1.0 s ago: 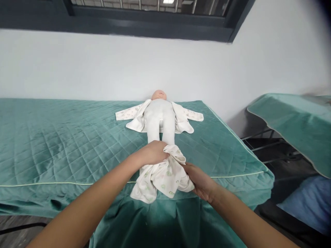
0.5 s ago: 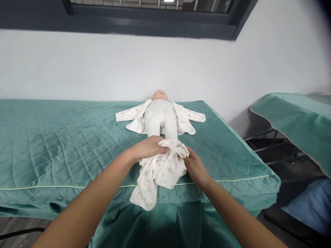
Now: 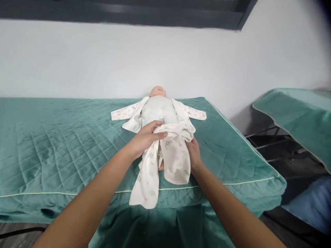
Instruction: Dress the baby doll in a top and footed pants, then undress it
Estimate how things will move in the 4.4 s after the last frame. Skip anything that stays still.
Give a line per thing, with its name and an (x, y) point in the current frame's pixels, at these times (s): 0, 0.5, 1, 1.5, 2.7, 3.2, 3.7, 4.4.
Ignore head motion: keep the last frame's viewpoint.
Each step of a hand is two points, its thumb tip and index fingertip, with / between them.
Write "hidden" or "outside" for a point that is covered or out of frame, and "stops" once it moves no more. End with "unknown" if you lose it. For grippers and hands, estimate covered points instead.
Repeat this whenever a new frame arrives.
white printed baby pants: (163, 155) (161, 141) (157, 140) (158, 139) (162, 136) (161, 136) (162, 135) (162, 145)
left hand: (170, 134)/(168, 126) (160, 117)/(160, 111) (156, 116)/(155, 114) (157, 115)/(155, 116) (163, 126)/(161, 122) (158, 120)/(159, 118) (158, 121)/(158, 119) (162, 127)/(159, 128)
right hand: (179, 136)/(177, 131) (176, 121)/(178, 121) (155, 117)/(159, 118) (158, 119)/(159, 119) (159, 121)/(157, 119) (157, 119)/(155, 119) (157, 119)/(153, 118) (155, 131)/(156, 130)

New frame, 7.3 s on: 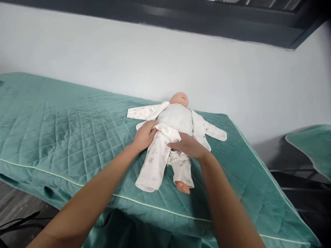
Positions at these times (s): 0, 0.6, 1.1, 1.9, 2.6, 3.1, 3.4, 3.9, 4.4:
white printed baby pants: (164, 156) (168, 154) (171, 158) (170, 155) (172, 155) (171, 152) (171, 151) (171, 154) (171, 154)
left hand: (156, 127)/(159, 127) (162, 125)/(162, 126) (164, 135)/(166, 133) (161, 126)/(158, 128) (172, 127)/(168, 126) (173, 119)/(165, 121) (167, 114)/(162, 117) (166, 118)/(161, 120) (160, 126)/(160, 126)
right hand: (168, 144)/(166, 140) (172, 136)/(171, 135) (186, 130)/(185, 135) (189, 134)/(188, 133) (187, 123)/(185, 122) (185, 122)/(185, 120) (187, 123)/(186, 124) (190, 121)/(191, 124) (191, 127)/(193, 136)

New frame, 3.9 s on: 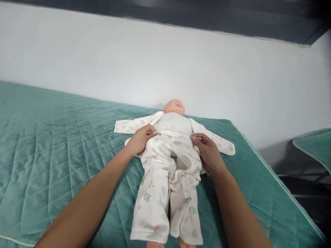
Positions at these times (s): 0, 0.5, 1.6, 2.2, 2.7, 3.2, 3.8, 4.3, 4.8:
left hand: (160, 132)/(154, 135) (153, 144)/(154, 143) (147, 150)/(150, 154) (145, 154)/(151, 155) (149, 151)/(155, 153) (156, 149)/(158, 148) (162, 143)/(161, 141) (163, 145)/(162, 144) unknown
right hand: (191, 137)/(192, 138) (192, 146)/(195, 154) (193, 160)/(192, 161) (193, 166)/(194, 162) (192, 157)/(199, 158) (191, 154)/(197, 151) (188, 149)/(198, 148) (190, 154)/(194, 151) (188, 154)/(186, 151)

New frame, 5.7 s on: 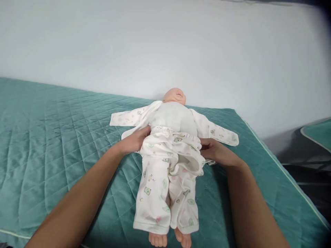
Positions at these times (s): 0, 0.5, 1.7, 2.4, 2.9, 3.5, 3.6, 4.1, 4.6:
white printed baby pants: (169, 174) (168, 174) (168, 175) (168, 174) (168, 171) (167, 172) (167, 172) (167, 173) (168, 166)
right hand: (193, 156)/(187, 151) (189, 147)/(191, 150) (191, 142)/(194, 139) (190, 131)/(194, 135) (190, 127)/(194, 130) (190, 127)/(193, 131) (190, 127)/(192, 130) (190, 132)/(194, 133) (188, 119)/(192, 124)

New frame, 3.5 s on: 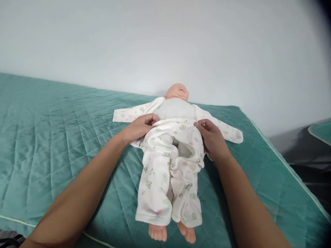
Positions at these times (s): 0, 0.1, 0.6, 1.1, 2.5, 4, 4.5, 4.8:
left hand: (160, 130)/(158, 127) (161, 126)/(157, 128) (163, 122)/(157, 126) (164, 108)/(158, 114) (155, 120)/(155, 122) (155, 125)/(156, 122) (154, 128)/(157, 126) (155, 123)/(155, 123)
right hand: (194, 123)/(197, 127) (194, 123)/(196, 127) (194, 128)/(198, 129) (192, 115)/(195, 120) (193, 129)/(197, 133) (195, 131)/(194, 135) (194, 132)/(194, 133) (194, 131)/(194, 128)

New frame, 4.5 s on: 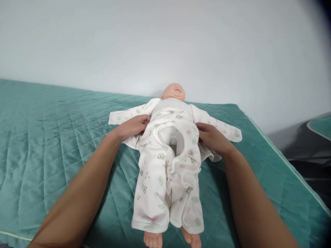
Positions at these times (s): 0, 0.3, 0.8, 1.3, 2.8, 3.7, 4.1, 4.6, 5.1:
white printed baby pants: (169, 165) (168, 166) (168, 166) (169, 165) (174, 162) (176, 162) (178, 163) (172, 163) (172, 164)
left hand: (150, 130)/(153, 127) (151, 125)/(151, 125) (152, 124)/(151, 127) (150, 130)/(155, 124) (159, 121)/(161, 119) (159, 119)/(163, 117) (155, 129)/(161, 121) (156, 132)/(160, 127) unknown
right hand: (191, 132)/(191, 133) (191, 131)/(192, 128) (193, 130)/(192, 132) (190, 129)/(187, 125) (188, 131)/(185, 126) (185, 132)/(182, 122) (187, 129)/(186, 122) (186, 130)/(185, 123) (186, 129)/(183, 123)

